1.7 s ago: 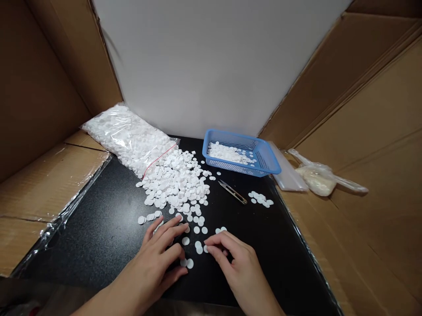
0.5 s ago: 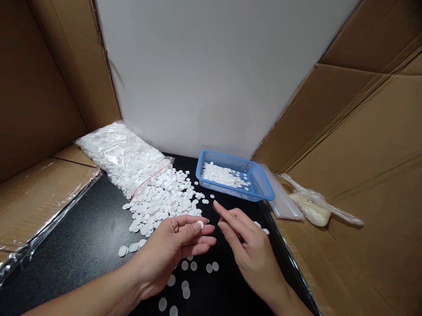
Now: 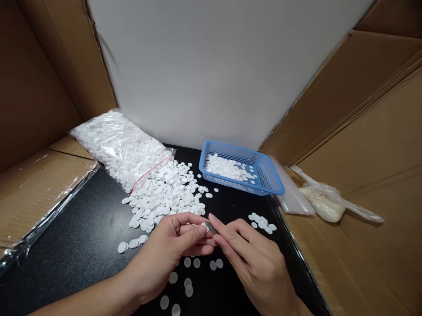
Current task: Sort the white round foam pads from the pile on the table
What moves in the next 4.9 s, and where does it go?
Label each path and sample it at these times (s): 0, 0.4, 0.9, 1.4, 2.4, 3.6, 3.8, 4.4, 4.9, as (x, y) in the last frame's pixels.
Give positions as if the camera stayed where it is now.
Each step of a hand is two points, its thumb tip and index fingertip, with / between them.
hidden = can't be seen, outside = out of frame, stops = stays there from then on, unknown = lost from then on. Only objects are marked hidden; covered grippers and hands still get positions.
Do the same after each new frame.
metal thread snips: (214, 230) (213, 231) (214, 231) (213, 230) (214, 231) (229, 208) (232, 213) (235, 218) (235, 218)
white round foam pad: (220, 263) (220, 263) (220, 263) (220, 263) (220, 263) (220, 263) (220, 263) (217, 262) (214, 286)
left hand: (217, 224)/(217, 231) (218, 224)/(217, 233) (216, 226)/(218, 232) (218, 224)/(217, 232) (218, 225)/(216, 233) (185, 231)/(174, 230) (147, 288)/(140, 306) (169, 270)/(177, 273) (169, 283)/(177, 303)
right hand: (221, 235)/(207, 213) (223, 236)/(208, 216) (223, 237)/(208, 218) (221, 236)/(207, 217) (221, 239)/(206, 220) (228, 212)/(226, 202) (230, 218)/(225, 210) (218, 258)/(215, 269) (222, 285)/(221, 300)

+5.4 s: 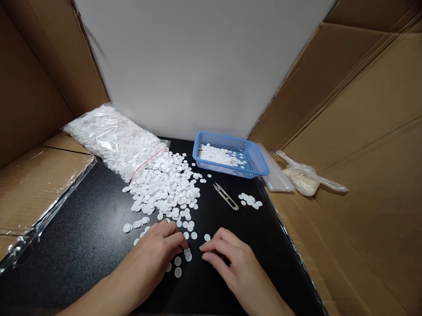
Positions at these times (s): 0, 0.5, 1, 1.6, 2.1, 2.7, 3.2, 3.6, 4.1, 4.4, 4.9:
left hand: (175, 242)/(185, 255) (139, 236)/(144, 242) (148, 257)/(150, 266) (156, 241)/(158, 242) (149, 240)/(154, 243) (141, 248)/(139, 248) (122, 260)/(134, 264) (133, 248)/(143, 250) (139, 246)/(140, 256) (118, 279)/(135, 277) (123, 265)/(133, 268)
right hand: (205, 249)/(200, 255) (200, 262)/(203, 264) (170, 248)/(163, 255) (166, 245)/(160, 251) (171, 240)/(168, 252) (154, 239)/(139, 240) (158, 240)/(153, 250) (172, 265)/(164, 276) (167, 272)/(161, 287) (170, 287)/(163, 302) (167, 272)/(162, 290)

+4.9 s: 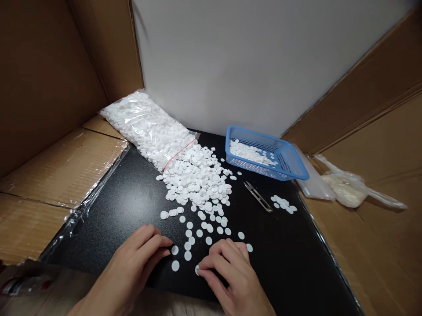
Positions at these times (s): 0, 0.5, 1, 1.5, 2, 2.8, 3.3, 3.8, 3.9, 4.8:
white round foam pad: (175, 265) (175, 265) (176, 263) (173, 255) hidden hidden hidden hidden hidden hidden
left hand: (165, 245)/(173, 249) (170, 245)/(171, 255) (172, 256)/(176, 261) (182, 254)/(180, 258) (188, 252)/(186, 264) (205, 233)/(187, 244) (192, 267)/(199, 268) (194, 258)/(192, 277) (196, 259)/(198, 272) (202, 248)/(202, 257)
right hand: (209, 258)/(203, 273) (225, 264)/(216, 270) (210, 276)/(214, 285) (211, 267)/(209, 266) (204, 256)/(205, 267) (230, 263)/(230, 277) (219, 256)/(211, 262) (228, 272)/(225, 283) (235, 259)/(228, 265) (246, 248)/(238, 256)

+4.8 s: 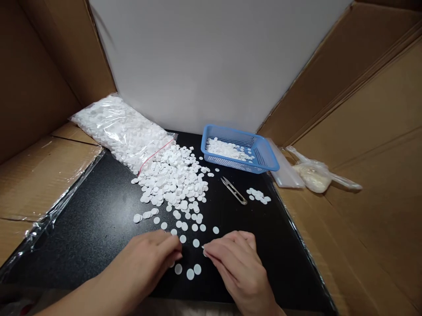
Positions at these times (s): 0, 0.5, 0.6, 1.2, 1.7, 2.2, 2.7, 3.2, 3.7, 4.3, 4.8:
white round foam pad: (216, 230) (216, 230) (216, 230) (216, 230) (216, 230) (216, 230) (216, 230) (214, 228) (206, 237) (206, 237) hidden
white round foam pad: hidden hidden hidden (207, 254) (202, 264) stops
left hand: (176, 251)/(174, 261) (173, 233)/(168, 243) (178, 243)/(175, 253) (178, 240)/(180, 242) (182, 221)/(184, 235) (177, 215)/(175, 223) (179, 223)/(179, 230) (179, 219)/(173, 232) (175, 220)/(177, 224) (169, 222)/(168, 231) (180, 225)/(182, 226)
right hand: (212, 246)/(205, 255) (197, 242)/(195, 247) (198, 240)/(198, 249) (212, 244)/(209, 256) (231, 238)/(223, 241) (221, 239)/(216, 245) (226, 236)/(225, 241) (218, 229)/(216, 229) (214, 236)/(211, 246) (212, 237)/(214, 246) (201, 236)/(203, 240)

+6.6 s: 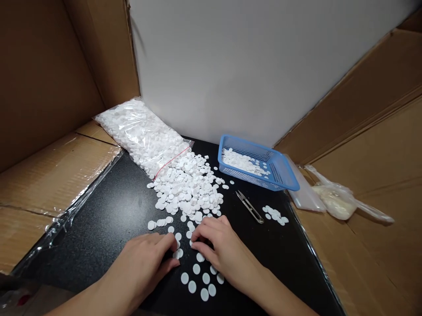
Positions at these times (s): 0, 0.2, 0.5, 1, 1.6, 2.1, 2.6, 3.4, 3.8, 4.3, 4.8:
left hand: (174, 257)/(172, 257) (174, 256)/(171, 262) (172, 260)/(165, 275) (178, 243)/(171, 253) (181, 239)/(181, 244) (175, 235)/(171, 242) (189, 250)/(183, 258) (182, 248)/(182, 254) (186, 221)/(186, 227) (195, 240)/(192, 247) (202, 226)/(198, 230)
right hand: (195, 241)/(194, 245) (193, 243)/(195, 247) (191, 239)/(192, 249) (203, 250)/(203, 262) (202, 249)/(200, 260) (193, 234)/(191, 238) (193, 227)/(195, 228) (215, 226)/(213, 231) (214, 233)/(215, 239) (219, 225)/(220, 232) (220, 232)/(222, 241)

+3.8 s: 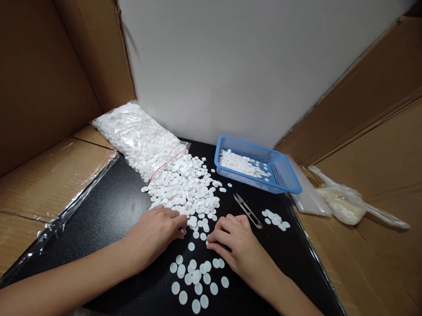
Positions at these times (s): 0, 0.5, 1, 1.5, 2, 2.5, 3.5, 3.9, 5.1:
metal thread snips: (248, 211) (248, 211) (248, 211) (248, 211) (248, 211) (244, 201) (225, 216) (224, 217) (225, 220)
white round foam pad: hidden hidden hidden (205, 235) (209, 238) (223, 218) (217, 211) (218, 214) (220, 218)
left hand: (180, 226)/(180, 233) (188, 247)/(185, 254) (196, 232)/(193, 236) (180, 238)/(177, 245) (214, 244)/(205, 244) (235, 218)/(225, 227) (225, 209)/(218, 217) (229, 211)/(221, 220) (231, 212)/(221, 223)
right hand: (209, 239)/(210, 246) (215, 231)/(214, 238) (215, 239)/(217, 248) (207, 233)/(208, 239) (210, 235)/(211, 239) (247, 205)/(243, 200) (234, 224)/(222, 200) (234, 225)/(221, 203) (236, 228)/(221, 208)

